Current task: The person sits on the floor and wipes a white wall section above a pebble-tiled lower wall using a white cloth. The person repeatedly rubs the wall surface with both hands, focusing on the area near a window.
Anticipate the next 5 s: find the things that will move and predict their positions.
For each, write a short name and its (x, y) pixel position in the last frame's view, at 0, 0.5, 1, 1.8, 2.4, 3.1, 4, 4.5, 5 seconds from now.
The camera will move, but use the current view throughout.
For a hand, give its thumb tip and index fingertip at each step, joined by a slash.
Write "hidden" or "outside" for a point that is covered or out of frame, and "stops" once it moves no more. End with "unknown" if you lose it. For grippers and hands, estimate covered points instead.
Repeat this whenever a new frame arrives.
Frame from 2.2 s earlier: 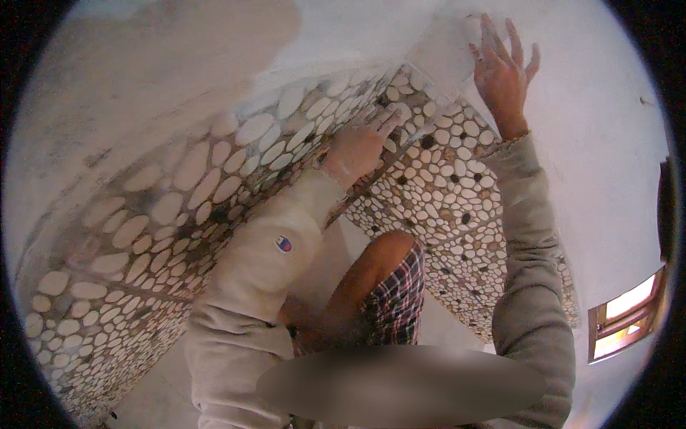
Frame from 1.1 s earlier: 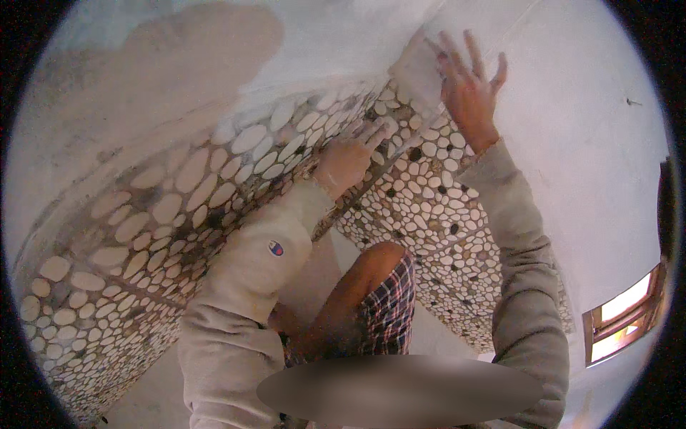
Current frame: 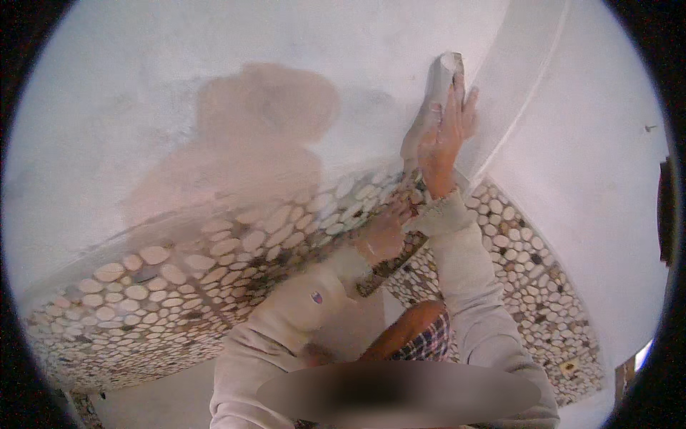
dusty white sandpaper sheet: (450, 77) (416, 36) (427, 15) (458, 53) (441, 46) (249, 55) (461, 68) (456, 64) (451, 51)
left hand: (401, 236)/(415, 209) (231, 267)/(230, 232) (223, 238)/(218, 208) (205, 250)/(204, 215) (288, 36)/outside outside (166, 11)/outside (178, 3)/outside (193, 14)/outside
right hand: (436, 107)/(449, 80) (399, 73)/(405, 41) (401, 39)/(412, 9) (421, 64)/(442, 45) (407, 59)/(435, 41) (222, 124)/(222, 65) (429, 71)/(460, 62) (414, 73)/(437, 58) (390, 59)/(436, 38)

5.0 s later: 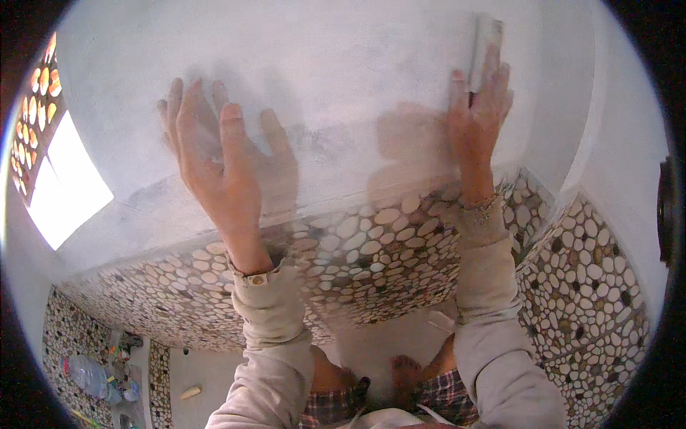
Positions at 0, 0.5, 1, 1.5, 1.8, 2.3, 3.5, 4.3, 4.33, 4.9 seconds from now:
dusty white sandpaper sheet: (487, 51) (494, 46) (484, 43) (375, 52) (216, 115) (344, 106) (376, 114) (263, 89) (308, 98) (257, 94)
left hand: (239, 111)/(201, 82) (281, 115)/(232, 72) (311, 133)/(264, 76) (297, 128)/(228, 69) (232, 130)/(232, 124) (331, 129)/(312, 81) (376, 154)/(387, 119) (286, 119)/(282, 81) (314, 129)/(314, 92) (284, 126)/(273, 91)
right hand: (433, 80)/(467, 44) (446, 79)/(473, 47) (449, 74)/(467, 41) (395, 124)/(389, 104) (409, 122)/(401, 98) (401, 91)/(409, 49) (468, 81)/(473, 48) (489, 84)/(498, 58) (484, 84)/(492, 57) (463, 84)/(469, 56)

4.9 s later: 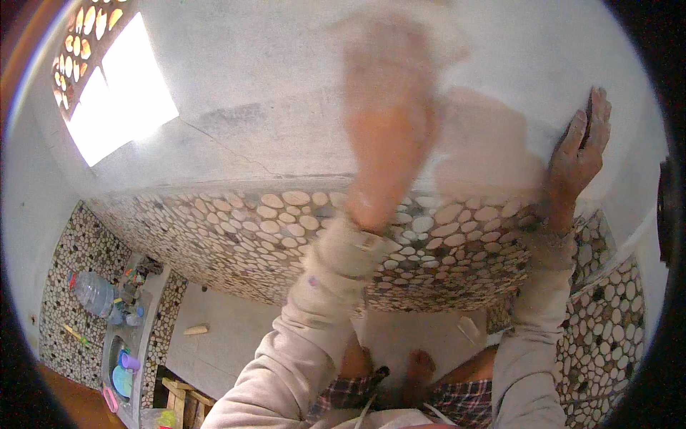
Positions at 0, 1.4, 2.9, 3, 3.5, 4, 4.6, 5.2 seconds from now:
dusty white sandpaper sheet: (399, 39) (425, 31) (529, 129) (473, 64) (391, 10) (565, 144) (543, 136) (518, 118)
left hand: (420, 83)/(418, 42) (433, 88)/(448, 44) (498, 153)/(536, 134) (443, 114)/(482, 78) (410, 80)/(438, 30) (528, 185)/(552, 172) (497, 127)/(497, 98) (478, 103)/(461, 83)
right hand: (585, 111)/(595, 87) (612, 137)/(626, 128) (622, 136)/(627, 120) (627, 142)/(633, 126) (621, 136)/(623, 118) (575, 176)/(557, 110) (517, 164)/(519, 120) (528, 127)/(509, 108)

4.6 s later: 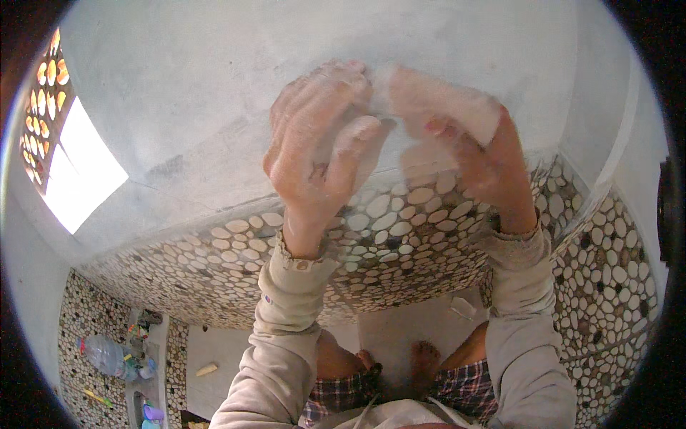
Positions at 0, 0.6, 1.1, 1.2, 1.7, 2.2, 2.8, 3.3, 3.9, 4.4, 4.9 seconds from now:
dusty white sandpaper sheet: (442, 102) (404, 95) (389, 96) (389, 101) (398, 119) (416, 147) (461, 91) (440, 86) (438, 95) (445, 82) (424, 84)
left hand: (369, 114)/(356, 87) (354, 97)/(338, 83) (358, 99)/(332, 96) (365, 105)/(341, 105) (374, 113)/(343, 105) (392, 152)/(377, 128) (338, 94)/(315, 77) (362, 108)/(336, 52) (369, 116)/(359, 64) unknown
right hand: (419, 141)/(410, 96) (413, 101)/(396, 88) (419, 91)/(411, 95) (417, 95)/(414, 99) (458, 83)/(421, 75) (417, 136)/(391, 124) (437, 104)/(423, 60) (413, 110)/(395, 76) (406, 115)/(394, 86) (403, 104)/(393, 70) (402, 107)/(390, 78)

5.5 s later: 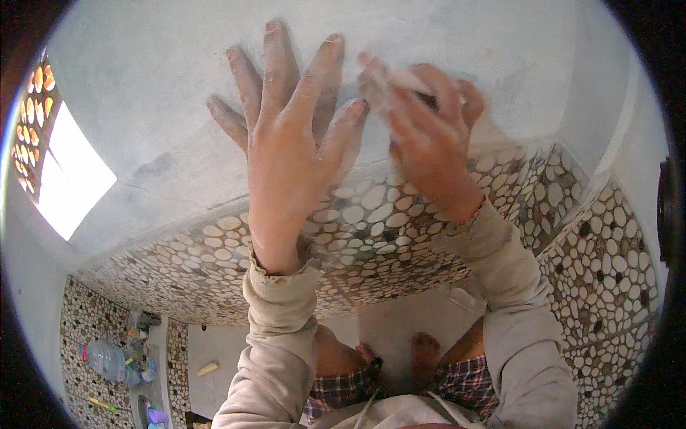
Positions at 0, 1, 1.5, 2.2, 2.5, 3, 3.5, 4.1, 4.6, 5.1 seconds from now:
dusty white sandpaper sheet: (405, 83) (434, 67) (444, 72) (414, 82) (403, 89) (485, 64) (409, 68) (395, 86) (400, 87) (408, 97)
left hand: (361, 109)/(339, 46) (312, 98)/(340, 48) (312, 95)/(337, 44) (329, 94)/(333, 44) (346, 96)/(332, 43) (393, 100)/(370, 59) (394, 115)/(386, 100) (373, 124)/(359, 116) (376, 126)/(365, 73) (379, 140)/(367, 82)
right hand: (393, 114)/(376, 86) (407, 92)/(391, 55) (417, 91)/(401, 61) (402, 107)/(382, 71) (403, 106)/(381, 73) (481, 58)/(470, 25) (414, 92)/(393, 57) (404, 114)/(370, 73) (403, 117)/(386, 83) (392, 130)/(380, 90)

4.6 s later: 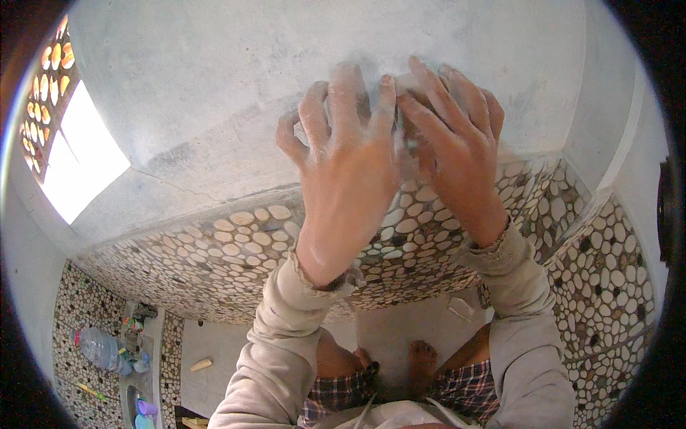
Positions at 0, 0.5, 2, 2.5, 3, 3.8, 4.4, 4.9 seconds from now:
dusty white sandpaper sheet: (416, 99) (422, 108) (418, 115) (421, 81) (423, 101) (431, 109) (434, 73) (431, 67)
left hand: (391, 134)/(385, 83) (393, 147)/(385, 91) (389, 159)/(382, 102) (388, 120)/(378, 59) (401, 134)/(393, 73) (441, 159)/(401, 86) (454, 123)/(400, 49) (451, 111)/(400, 45)
right hand: (416, 127)/(403, 94) (405, 139)/(396, 100) (394, 166)/(393, 127) (387, 124)/(395, 73) (384, 135)/(394, 91) (402, 140)/(401, 97) (403, 124)/(412, 83) (405, 97)/(405, 55)

